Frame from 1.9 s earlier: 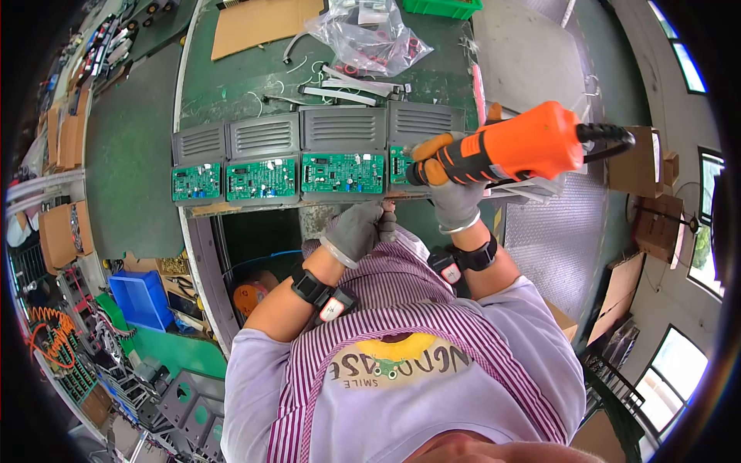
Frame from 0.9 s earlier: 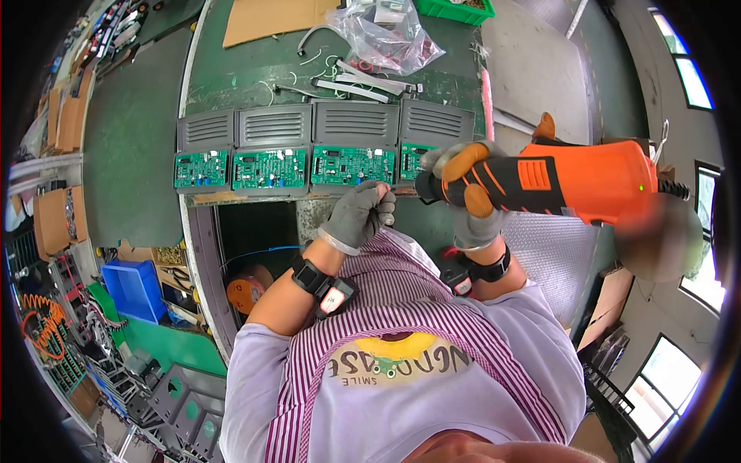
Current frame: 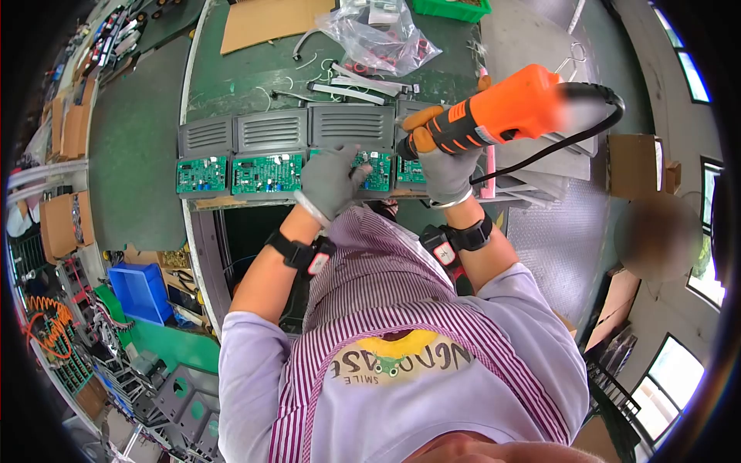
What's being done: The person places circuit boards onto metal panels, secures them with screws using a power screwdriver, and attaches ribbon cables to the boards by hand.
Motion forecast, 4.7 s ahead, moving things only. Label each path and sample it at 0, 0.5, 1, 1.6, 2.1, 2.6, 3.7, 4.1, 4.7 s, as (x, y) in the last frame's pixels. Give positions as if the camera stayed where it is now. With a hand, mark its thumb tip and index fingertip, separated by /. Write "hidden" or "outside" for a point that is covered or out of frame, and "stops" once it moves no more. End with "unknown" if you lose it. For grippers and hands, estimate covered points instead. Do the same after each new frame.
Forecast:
orange and black power screwdriver: (483, 117) (463, 122) (503, 115) (542, 165) (538, 187) (544, 196) (450, 189) (456, 169) (434, 242)
left hand: (372, 174)/(357, 146) (374, 187)/(353, 147) (374, 179)/(354, 148) (355, 178)/(359, 185) (360, 179)/(366, 191) (367, 180)/(374, 196) (337, 147)/(350, 148) (333, 148)/(340, 151) (319, 188)/(325, 201)
right hand: (411, 132)/(414, 126) (392, 139)/(394, 134) (410, 133)/(415, 123) (448, 179)/(447, 150) (440, 198)/(439, 162) (451, 205)/(450, 168) (374, 197)/(377, 183) (382, 181)/(382, 172) (335, 244)/(351, 189)

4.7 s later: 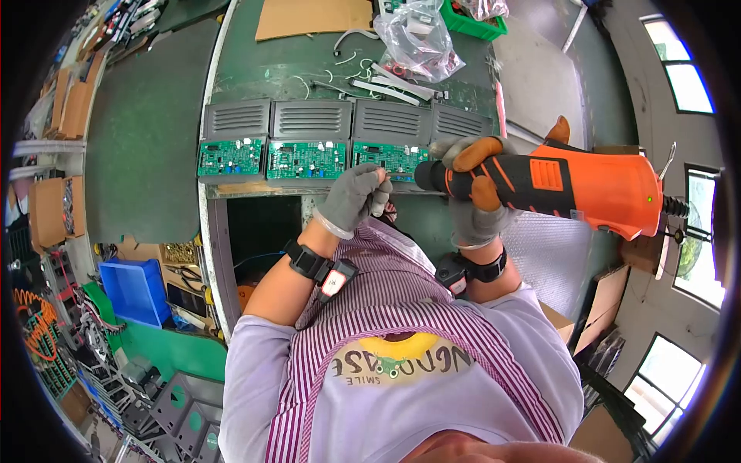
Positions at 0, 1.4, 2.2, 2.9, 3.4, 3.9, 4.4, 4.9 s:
orange and black power screwdriver: (551, 185) (395, 73) (460, 91) (418, 139) (430, 117) (438, 104) (426, 93) (401, 97)
left hand: (381, 170)/(385, 184) (321, 164)/(323, 168) (327, 160)/(336, 172) (313, 178)/(316, 184) (317, 173)/(325, 174) (318, 162)/(326, 167) (301, 148)/(312, 150) (304, 148)/(309, 139)
right hand: (479, 189)/(473, 153) (343, 105)/(343, 100) (369, 125)/(372, 109) (351, 162)/(350, 139) (345, 147)/(345, 131) (351, 143)/(362, 87) (348, 111)/(348, 102) (338, 118)/(337, 112)

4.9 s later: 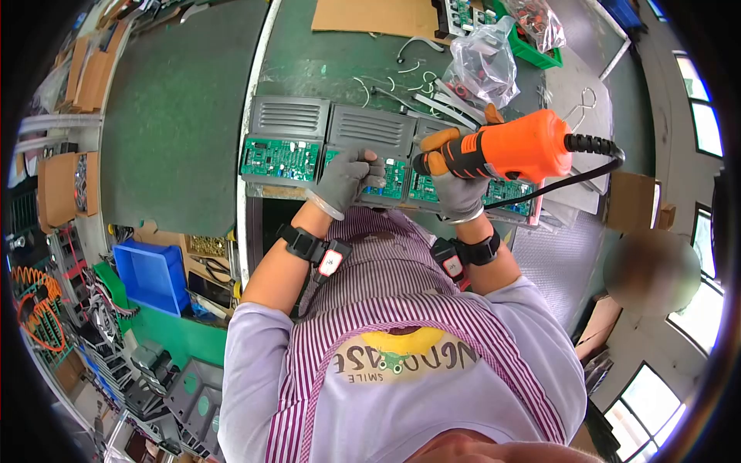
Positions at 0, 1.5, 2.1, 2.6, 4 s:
orange and black power screwdriver: (492, 152) (523, 190) (473, 195) (529, 181) (398, 92)
left hand: (368, 164)/(374, 155) (371, 178)/(375, 180) (357, 164)/(362, 164) (359, 173)/(366, 179) (310, 160)/(319, 172)
right hand: (425, 156)/(427, 151) (443, 190)/(446, 176) (406, 201)/(408, 187) (422, 177)/(425, 148) (312, 137)/(319, 119)

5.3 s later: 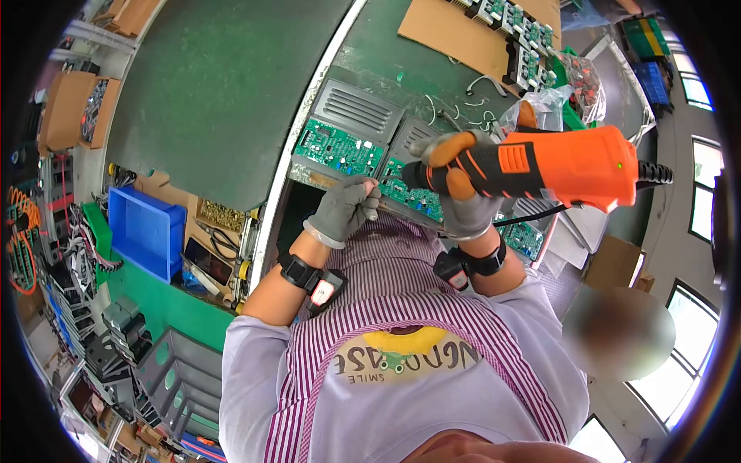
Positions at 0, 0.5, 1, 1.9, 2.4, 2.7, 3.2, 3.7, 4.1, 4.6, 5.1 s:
orange and black power screwdriver: (528, 169) (531, 188) (473, 168) (454, 173) (525, 188) (522, 189) (515, 166) (474, 123) (460, 113) (503, 159) (491, 194)
left hand: (367, 182)/(376, 184) (373, 188)/(383, 195) (364, 202)/(370, 198) (353, 195)/(358, 206) (356, 183)/(370, 187) (359, 182)/(370, 194) (363, 169)/(367, 184) (357, 179)/(356, 145) (358, 180)/(353, 143) (242, 193)/(236, 187) (228, 214)/(228, 205)
right hand: (437, 175)/(441, 152) (436, 198)/(443, 167) (397, 185)/(400, 172) (381, 191)/(381, 173) (439, 201)/(438, 164) (434, 201)/(434, 162) (422, 167)/(424, 146) (403, 129)/(404, 122) (392, 130)/(394, 123) (443, 165)/(442, 132) (423, 196)/(421, 163)

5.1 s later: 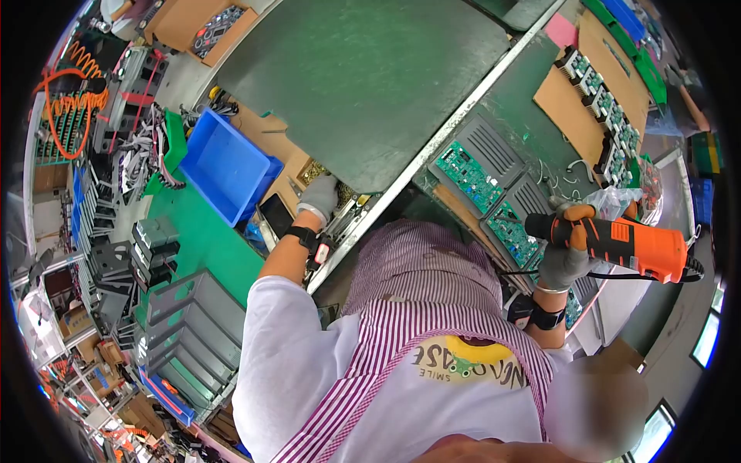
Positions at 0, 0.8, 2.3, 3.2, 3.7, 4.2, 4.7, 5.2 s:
orange and black power screwdriver: (614, 243) (610, 258) (636, 252) (574, 237) (601, 219) (611, 182) (556, 117) (533, 109)
left hand: (332, 188)/(334, 180) (313, 176)/(315, 176) (495, 213)/(504, 216) (490, 152)/(491, 157) (490, 153)/(490, 160) (478, 152)/(479, 164) (421, 132)/(428, 137) (425, 143)/(427, 145)
right hand: (580, 232)/(577, 212) (574, 250)/(581, 221) (602, 250)/(604, 217) (525, 210)/(531, 201) (547, 198)/(553, 189) (557, 164)/(559, 147) (501, 106)/(506, 100) (479, 106)/(480, 101)

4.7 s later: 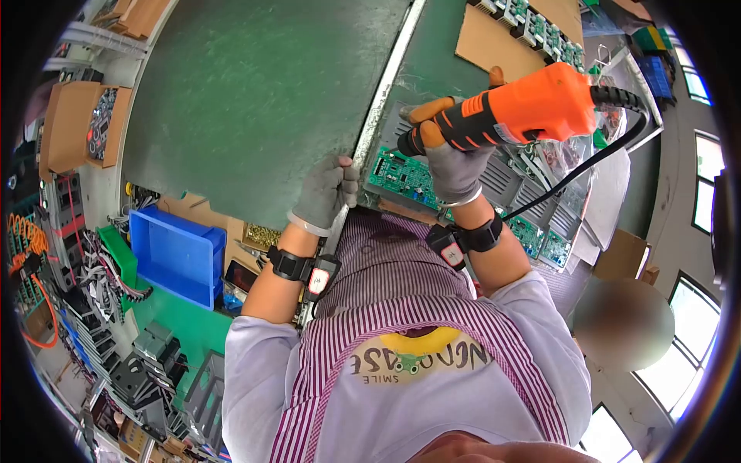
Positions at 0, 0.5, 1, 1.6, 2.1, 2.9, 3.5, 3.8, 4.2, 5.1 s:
orange and black power screwdriver: (500, 117) (464, 106) (433, 90) (444, 103) (482, 134) (512, 180) (474, 147) (456, 149) (460, 148) (570, 312)
left hand: (339, 162)/(349, 163) (348, 170)/(352, 170) (357, 170)/(360, 173) (358, 171)/(360, 177) (354, 169)/(361, 175) (359, 173)/(365, 184) (364, 183)/(355, 180) (367, 179)/(358, 179) (367, 177)/(358, 178) (258, 227)/(247, 219)
right hand: (421, 124)/(426, 113) (393, 125)/(392, 119) (367, 132)/(385, 98) (373, 134)/(388, 107) (399, 144)/(402, 137) (398, 192)/(414, 156) (390, 165)/(393, 154) (371, 174)/(378, 158) (378, 171)/(380, 161) (577, 306)/(576, 301)

